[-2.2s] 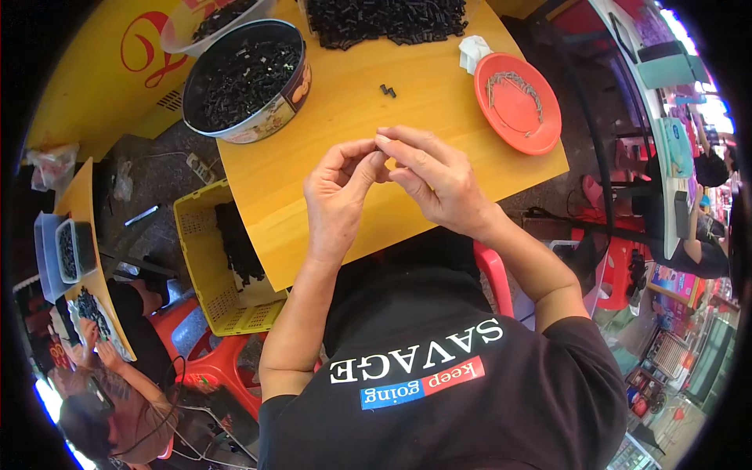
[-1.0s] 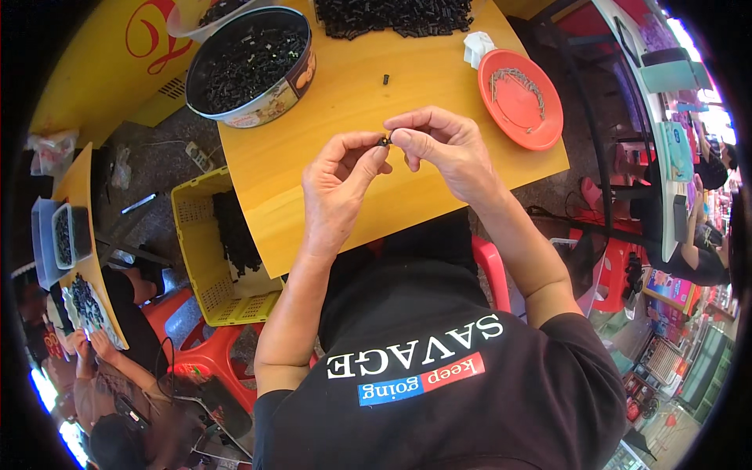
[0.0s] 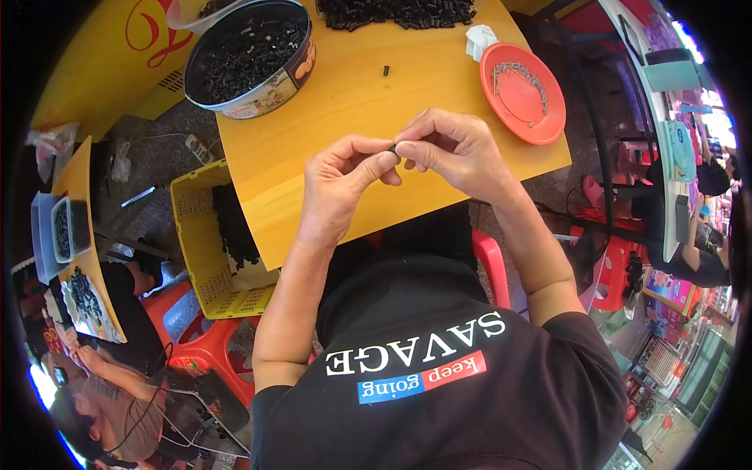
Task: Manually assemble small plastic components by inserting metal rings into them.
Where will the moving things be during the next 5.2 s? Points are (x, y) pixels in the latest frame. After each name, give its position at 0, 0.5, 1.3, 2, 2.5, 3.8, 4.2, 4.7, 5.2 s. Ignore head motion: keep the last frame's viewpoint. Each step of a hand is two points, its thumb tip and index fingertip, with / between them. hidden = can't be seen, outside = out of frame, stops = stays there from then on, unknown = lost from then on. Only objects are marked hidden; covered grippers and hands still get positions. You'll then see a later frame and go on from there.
small black plastic sleeve: (391, 149) (395, 143) (397, 148) (410, 158) hidden hidden hidden hidden hidden
small black plastic sleeve: (398, 136) (404, 139) (408, 145) (418, 157) hidden hidden hidden hidden hidden
small black plastic sleeve: hidden hidden hidden hidden hidden (387, 26) (396, 32) (404, 54) (401, 104)
left hand: (389, 156)/(391, 147) (393, 150)/(393, 142) (393, 160)/(391, 144) (406, 167)/(410, 147) (390, 174)/(389, 158) (316, 153)/(317, 136) (365, 131)/(370, 121) (374, 97)/(378, 88) (399, 117)/(399, 97)
right hand: (403, 149)/(404, 145) (410, 147)/(420, 126) (431, 125)/(415, 147) (431, 143)/(408, 166) (393, 154)/(388, 166) (397, 33)/(401, 24) (391, 35)/(395, 28) (411, 57)/(404, 43) (424, 106)/(405, 79)

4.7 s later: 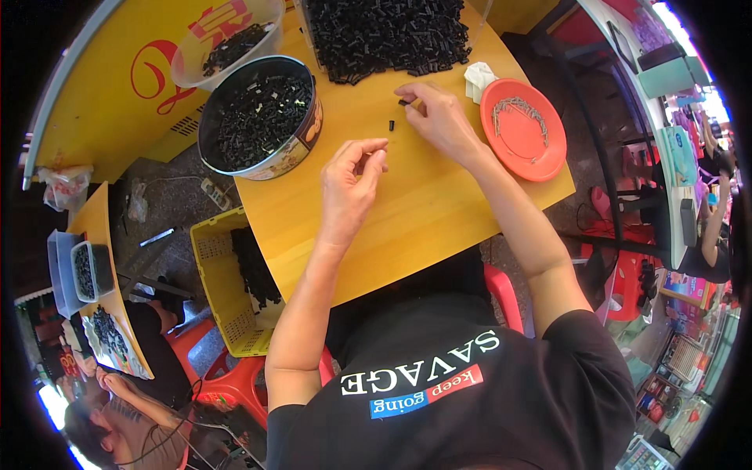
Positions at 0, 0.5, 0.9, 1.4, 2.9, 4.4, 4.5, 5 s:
small black plastic sleeve: (391, 125) (391, 125) (391, 125) (391, 125) (391, 125) (390, 190) stops
small black plastic sleeve: (404, 102) (406, 167) (433, 181) (416, 193) (417, 196) (384, 195) (385, 196) (388, 200)
left hand: (380, 154)/(383, 143) (405, 178)/(403, 159) (432, 198)/(431, 176) (412, 202)/(417, 186) (417, 205)/(417, 190) (388, 205)/(385, 190) (388, 207)/(386, 193) (388, 207)/(386, 198)
right hand: (412, 105)/(404, 91) (427, 168)/(408, 139) (453, 175)/(435, 156) (486, 171)/(482, 165) (430, 192)/(430, 188) (398, 191)/(388, 180) (399, 192)/(391, 181) (401, 196)/(398, 189)

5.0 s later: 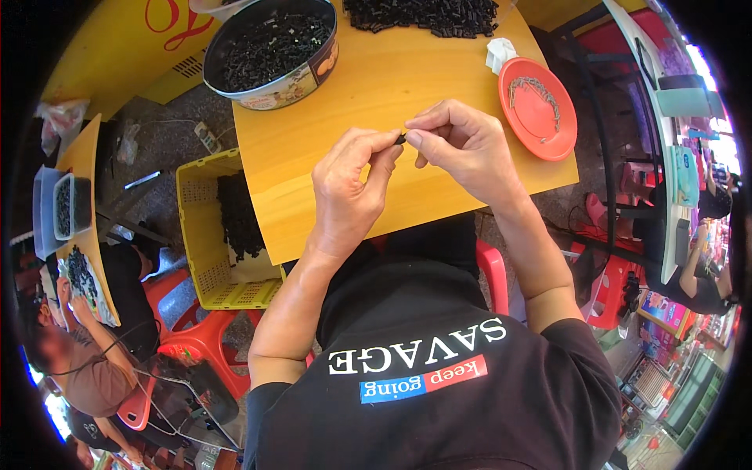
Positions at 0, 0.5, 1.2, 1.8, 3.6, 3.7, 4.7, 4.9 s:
small black plastic sleeve: (404, 136) (404, 135) (401, 137) (396, 136) (408, 150) (410, 151) (407, 143) (403, 140)
left hand: (396, 150)/(396, 138) (403, 148)/(403, 133) (390, 145)/(391, 134) (383, 148)/(382, 141) (399, 158)/(405, 150) (401, 159)/(407, 152) (392, 155)/(394, 146) (389, 156)/(391, 147)
right hand: (412, 139)/(410, 132) (416, 133)/(414, 126) (410, 131)/(407, 129) (409, 126)/(407, 130) (411, 128)/(428, 142) (411, 134)/(428, 145) (413, 125)/(420, 156) (423, 120)/(423, 154)

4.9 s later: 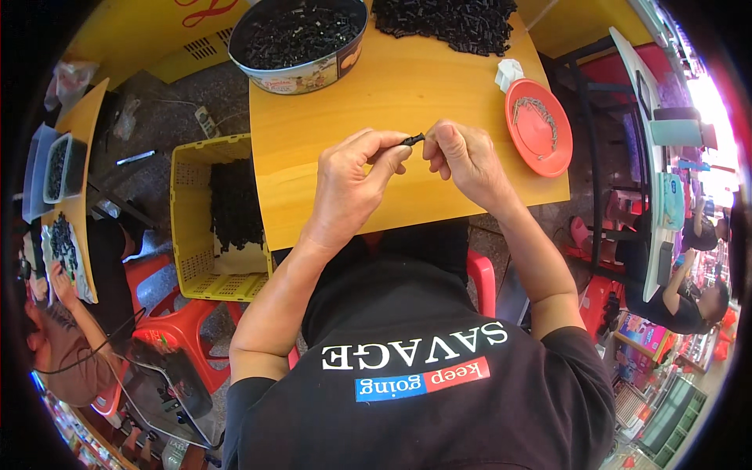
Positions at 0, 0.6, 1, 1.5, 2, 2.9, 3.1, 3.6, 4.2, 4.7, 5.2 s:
small black plastic sleeve: (418, 137) (418, 152) (427, 150) (435, 167) (425, 205) hidden hidden hidden hidden hidden hidden
small black plastic sleeve: (408, 142) (413, 152) (415, 151) (424, 165) (418, 204) hidden hidden hidden hidden hidden hidden
bunch of black plastic sleeves: hidden hidden hidden hidden hidden hidden (387, 32) (388, 35) (391, 34) (393, 33) (401, 37)
left hand: (403, 152)/(406, 144) (410, 162)/(411, 152) (407, 159)/(410, 145) (418, 171)/(429, 150) (413, 209)/(421, 193) (222, 195)/(211, 181) (223, 180)/(216, 165) (351, 134)/(363, 120) (371, 133)/(381, 123) (374, 132)/(382, 124) (374, 127)/(382, 119)
right hand: (442, 121)/(433, 155) (417, 145)/(430, 147) (449, 141)/(424, 156) (449, 162)/(416, 160) (429, 209)/(414, 192) (411, 45)/(404, 35) (403, 46)/(387, 29) (401, 46)/(391, 32) (368, 39)/(355, 31) (403, 60)/(391, 41) (380, 64)/(385, 43)

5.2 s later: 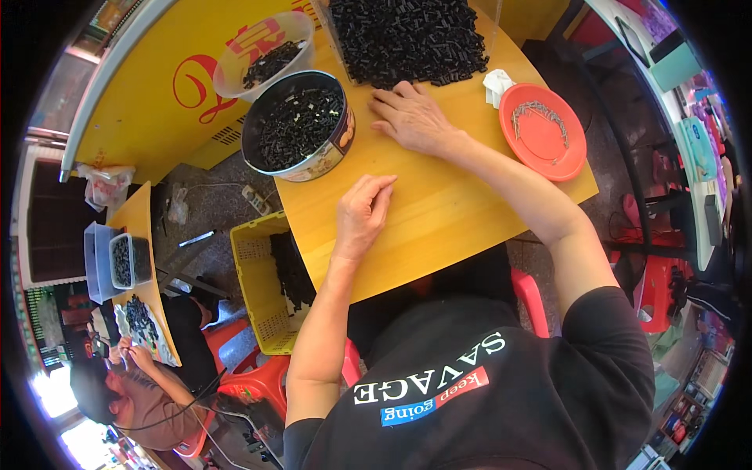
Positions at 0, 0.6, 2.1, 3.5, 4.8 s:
bunch of black plastic sleeves: (386, 92) (396, 93) (397, 94) (400, 109) (400, 106)
left hand: (388, 189)/(392, 179) (387, 185)/(390, 177) (391, 191)/(395, 182) (385, 108)/(375, 85) (383, 108)/(378, 84)
right hand: (377, 125)/(375, 103) (409, 99)/(403, 81) (394, 101)/(401, 91) (439, 84)/(432, 77) (426, 90)/(420, 82)

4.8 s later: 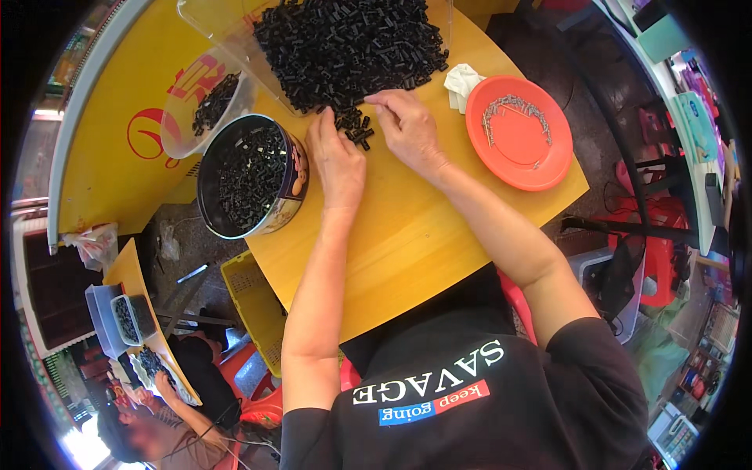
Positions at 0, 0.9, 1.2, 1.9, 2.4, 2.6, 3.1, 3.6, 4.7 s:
bunch of black plastic sleeves: (355, 127) (361, 133) (361, 131) (367, 135) (366, 138) (368, 138) (364, 138) stops
left hand: (337, 133)/(326, 108) (343, 146)/(342, 120) (345, 157)/(342, 131) (350, 143)/(351, 121) (347, 139)/(345, 115) (348, 142)/(349, 119) (346, 150)/(344, 129) (356, 200)/(356, 179) (364, 198)/(363, 180)
right hand: (380, 105)/(372, 96) (386, 112)/(367, 104) (385, 112)/(364, 100) (387, 115)/(368, 112) (387, 115)/(366, 110) (389, 117)/(367, 111) (375, 107)/(369, 102) (380, 102)/(376, 104) (392, 100)/(394, 97)

